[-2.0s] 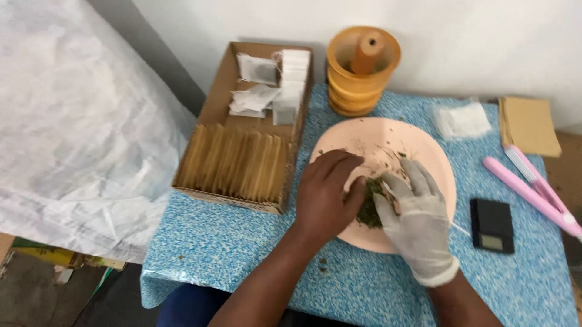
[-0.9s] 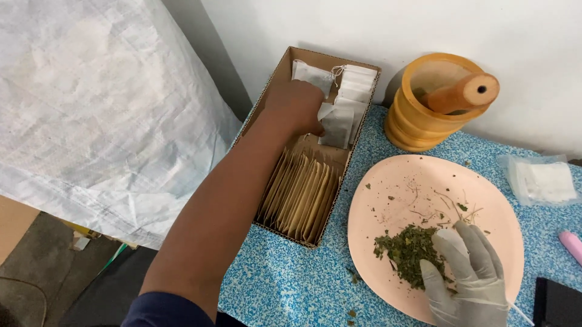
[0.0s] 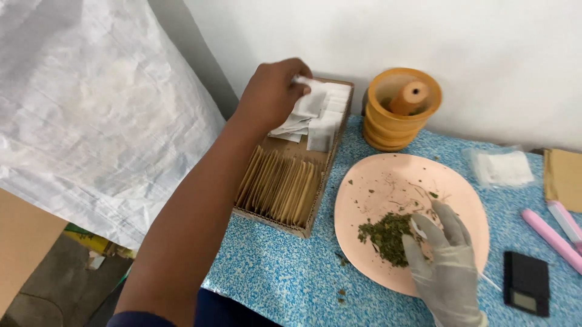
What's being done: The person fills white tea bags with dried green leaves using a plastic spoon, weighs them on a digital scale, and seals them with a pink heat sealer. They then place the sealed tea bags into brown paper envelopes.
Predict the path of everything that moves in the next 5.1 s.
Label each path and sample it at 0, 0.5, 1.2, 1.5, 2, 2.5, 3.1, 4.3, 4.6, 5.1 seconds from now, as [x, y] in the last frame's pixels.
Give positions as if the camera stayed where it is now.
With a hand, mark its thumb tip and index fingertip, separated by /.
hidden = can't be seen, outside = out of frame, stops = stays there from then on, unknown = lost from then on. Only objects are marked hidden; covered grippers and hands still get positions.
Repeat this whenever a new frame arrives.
white drawstring tea bag: [309, 98] [400, 236] [434, 223] [419, 224] [424, 228] [426, 227] [427, 230] [424, 230] [423, 234] [419, 233]
left hand: [305, 87]/[307, 81] [399, 227]/[398, 208] [414, 226]/[410, 200] [404, 213]/[401, 202] [403, 217]/[407, 196] [407, 226]/[405, 209] [410, 225]/[409, 211] [405, 217]/[406, 213] [410, 224]/[409, 218] [427, 252]/[418, 211]
right hand: [409, 239]/[414, 216] [395, 244]/[412, 205] [416, 227]/[431, 207] [416, 228]/[428, 211] [422, 228]/[435, 212] [437, 222]/[451, 203] [441, 230]/[446, 214] [441, 229]/[460, 210] [432, 229]/[454, 213] [420, 233]/[441, 212]

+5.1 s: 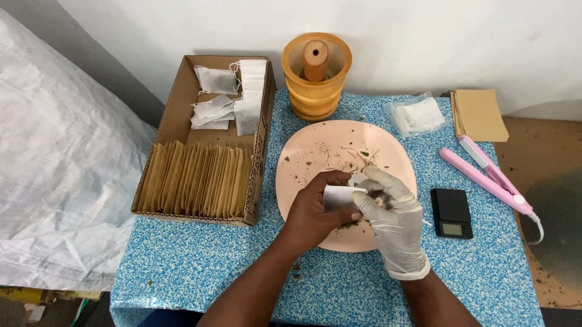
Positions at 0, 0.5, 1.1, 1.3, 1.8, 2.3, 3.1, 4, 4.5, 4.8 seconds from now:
white drawstring tea bag: [342, 198] [339, 197] [339, 198] [339, 195] [328, 185] [325, 185] [323, 186] [352, 205] [382, 205] [465, 190]
left hand: [358, 213]/[345, 176] [346, 205]/[349, 175] [350, 208]/[346, 170] [348, 203]/[344, 168] [335, 188]/[330, 167] [329, 188]/[323, 166] [328, 191]/[322, 169] [360, 209]/[350, 186] [365, 212]/[353, 182] [339, 189]/[334, 165]
right hand: [351, 197]/[366, 172] [351, 198]/[364, 171] [354, 198]/[366, 171] [353, 198]/[365, 170] [467, 174]/[462, 160] [480, 234]/[469, 216] [487, 237]/[471, 221] [368, 230]/[379, 201] [391, 223]/[401, 200] [466, 208]/[495, 179]

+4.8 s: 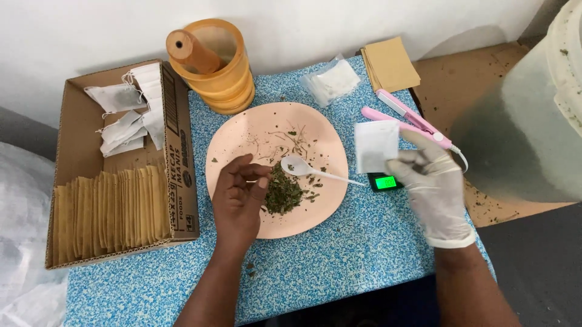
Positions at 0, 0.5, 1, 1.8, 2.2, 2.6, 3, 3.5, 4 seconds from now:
right hand: [383, 163]/[401, 127] [392, 165]/[408, 129] [394, 165]/[411, 134] [425, 146]/[430, 130] [424, 146]/[429, 129] [425, 146]/[429, 130] [424, 146]/[428, 129] [423, 146]/[428, 129] [399, 139]/[396, 119]

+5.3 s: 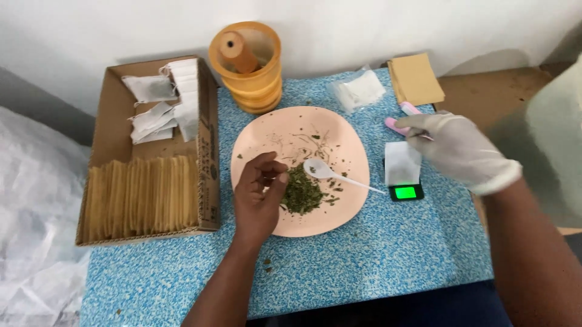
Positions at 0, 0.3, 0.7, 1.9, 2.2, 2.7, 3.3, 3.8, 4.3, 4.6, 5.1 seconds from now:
white drawstring tea bag: [403, 163] [355, 162] [279, 175] [276, 170] [281, 170] [282, 174] [289, 163] [293, 166] [292, 168] stops
white plastic spoon: [338, 177] [338, 177] hidden [319, 170] [330, 150] [302, 162] [316, 155] [318, 162] [318, 164] stops
left hand: [282, 176]/[274, 156] [287, 182]/[286, 162] [285, 177]/[279, 162] [260, 167]/[269, 163] [268, 173]/[273, 161] [273, 174]/[278, 161] [279, 175]/[262, 145] [279, 176]/[266, 152] [275, 171]/[268, 155] [275, 171]/[269, 154] [273, 171]/[275, 160]
right hand: [409, 140]/[387, 123] [371, 147]/[353, 115] [295, 163]/[279, 139] [337, 184]/[339, 178] [346, 158]/[348, 157] [346, 150]/[324, 157] [358, 147]/[336, 154] [333, 155]/[334, 164] [319, 169]/[318, 168] [327, 167]/[319, 166] [327, 167]/[318, 167]

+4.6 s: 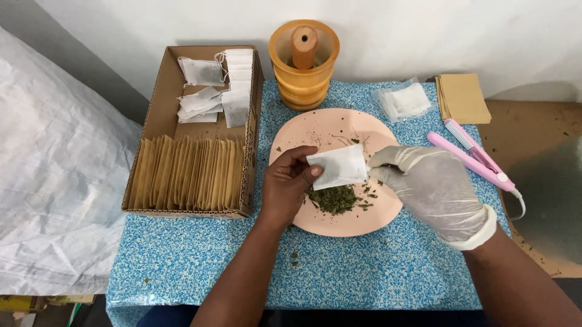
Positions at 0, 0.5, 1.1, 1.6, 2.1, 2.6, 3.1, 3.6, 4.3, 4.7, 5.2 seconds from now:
white drawstring tea bag: [338, 166] [339, 169] [340, 171] [339, 171] [338, 170] [334, 168] [328, 162] stops
white plastic spoon: [367, 168] [367, 171] hidden hidden [368, 175] [375, 169] [386, 163] [375, 175] [363, 177] stops
left hand: [319, 167]/[314, 150] [318, 167]/[321, 157] [320, 169]/[323, 161] [320, 169]/[325, 162] [320, 170]/[325, 161] [316, 167]/[318, 158] [311, 164]/[308, 149] [303, 161]/[304, 149] stops
right hand: [376, 171]/[366, 169] [376, 171]/[367, 170] [371, 178]/[362, 175] [367, 177]/[362, 173] [369, 178]/[366, 172] [386, 177]/[381, 177] [403, 173]/[394, 171] [387, 183]/[381, 178] [368, 185]/[370, 177] [354, 169]/[358, 156] [360, 169]/[361, 156]

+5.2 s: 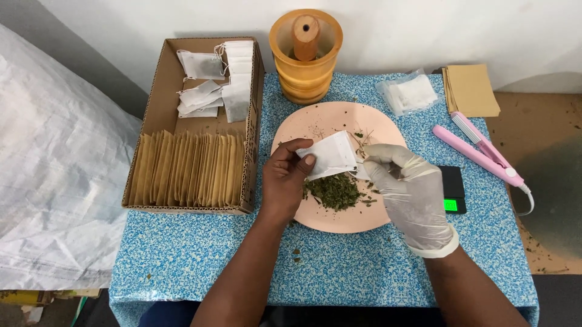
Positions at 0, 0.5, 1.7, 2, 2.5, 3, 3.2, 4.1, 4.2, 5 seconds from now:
white drawstring tea bag: [329, 155] [328, 156] [329, 163] [329, 165] [330, 167] [330, 167] [330, 168] [327, 164] [329, 165] [330, 168]
left hand: [307, 156]/[308, 145] [306, 156]/[306, 144] [314, 160]/[312, 153] [314, 160]/[311, 154] [317, 164]/[314, 158] [317, 161]/[315, 158] [318, 161]/[316, 159] [309, 157]/[312, 154] [311, 158]/[314, 154] [318, 161]/[318, 153]
right hand: [363, 164]/[364, 151] [373, 165]/[369, 152] [353, 163]/[350, 152] [347, 165]/[348, 154] [348, 161]/[346, 155] [340, 175]/[340, 166] [331, 172]/[337, 166] [347, 166]/[338, 155] [346, 167]/[336, 157] [352, 161]/[343, 158]

